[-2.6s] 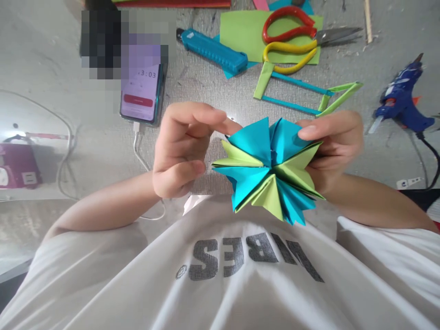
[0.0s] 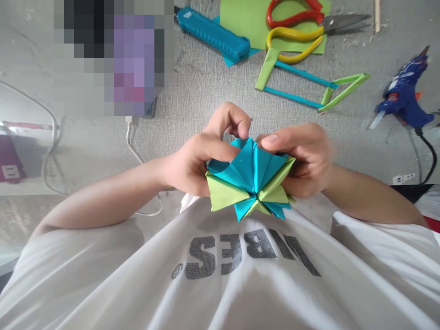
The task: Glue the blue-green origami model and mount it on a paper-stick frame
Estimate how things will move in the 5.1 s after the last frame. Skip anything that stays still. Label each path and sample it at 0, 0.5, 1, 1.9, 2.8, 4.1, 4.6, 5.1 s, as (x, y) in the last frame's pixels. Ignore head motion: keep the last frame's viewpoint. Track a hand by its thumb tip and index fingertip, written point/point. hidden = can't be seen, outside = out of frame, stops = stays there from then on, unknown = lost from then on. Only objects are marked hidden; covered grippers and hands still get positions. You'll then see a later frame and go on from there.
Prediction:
blue-green origami model: (251, 182) (249, 179) (246, 173) (240, 161) (239, 167) (233, 154) (229, 155) (231, 169)
left hand: (236, 215)/(230, 181) (241, 194)/(230, 185) unknown
right hand: (259, 189)/(273, 144) (263, 174)/(269, 142) (288, 127)/(302, 106) (292, 133)/(315, 86) unknown

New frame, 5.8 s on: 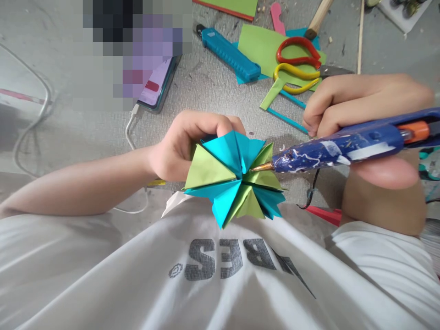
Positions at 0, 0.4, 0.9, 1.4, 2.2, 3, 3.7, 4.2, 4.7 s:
blue-green origami model: (234, 178) (235, 178) (234, 178) (233, 180) (235, 165) (242, 159) (249, 164) (244, 149) (238, 138)
dark blue hot glue gun: (354, 145) (351, 144) (352, 149) (350, 154) hidden (344, 85) (346, 90) hidden hidden
left hand: (238, 185)/(219, 168) (233, 185)/(220, 167) (229, 185)/(216, 167) (237, 187)/(219, 170) (227, 172)/(214, 154) (236, 170)/(218, 149) (239, 184)/(209, 156) (232, 165)/(221, 98) (219, 145)/(206, 75)
right hand: (347, 210)/(328, 145) (377, 228)/(336, 144) (323, 117)/(317, 149) (307, 49)/(330, 140) unknown

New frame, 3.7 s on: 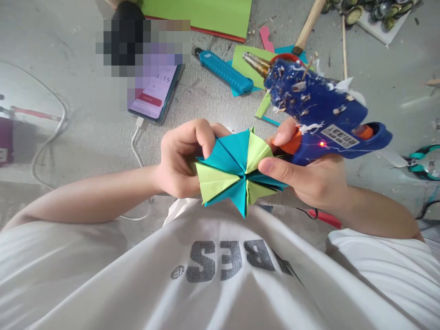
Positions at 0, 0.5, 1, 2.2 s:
blue-green origami model: (241, 171) (235, 157) (230, 148) (233, 163)
dark blue hot glue gun: (320, 105) (372, 61) hidden (343, 151)
left hand: (232, 189)/(205, 164) (225, 172)/(213, 115) (213, 155)/(201, 96) (223, 181)/(214, 121)
right hand: (252, 164)/(275, 120) (327, 101)/(295, 110) unknown

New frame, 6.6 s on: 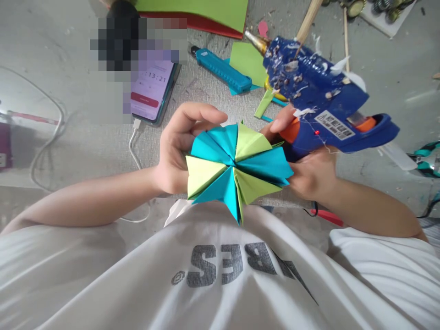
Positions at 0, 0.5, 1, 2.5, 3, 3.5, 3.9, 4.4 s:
blue-green origami model: (237, 169) (227, 150) (220, 145) (224, 143) (224, 145) (225, 147) (222, 144) (217, 138)
dark blue hot glue gun: hidden (401, 50) (352, 164) (344, 161) (346, 163) (344, 164) (351, 160) (354, 160)
left hand: (208, 184)/(206, 124) (213, 160)/(177, 108) (200, 173)/(157, 137) (136, 149)/(134, 117) unknown

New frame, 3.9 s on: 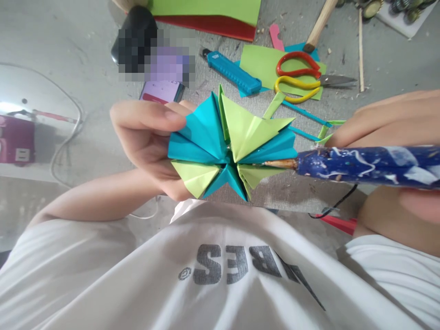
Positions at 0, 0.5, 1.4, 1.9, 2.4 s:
dark blue hot glue gun: (366, 166) (368, 166) (377, 153) (384, 143) (384, 143)
left hand: (201, 160)/(168, 125) (174, 131)/(155, 119) (228, 137)/(201, 95) (225, 155)/(201, 98) (229, 166)/(191, 109)

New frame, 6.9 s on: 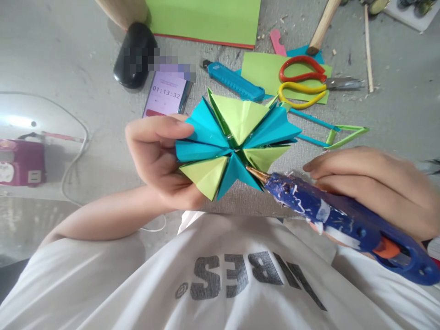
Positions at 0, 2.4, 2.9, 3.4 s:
blue-green origami model: (235, 144) (235, 144) (227, 133) (229, 144)
dark blue hot glue gun: hidden (354, 224) outside (389, 135)
left hand: (226, 211)/(183, 133) (235, 177)/(184, 145) (224, 141)/(184, 110) (224, 143)/(193, 116)

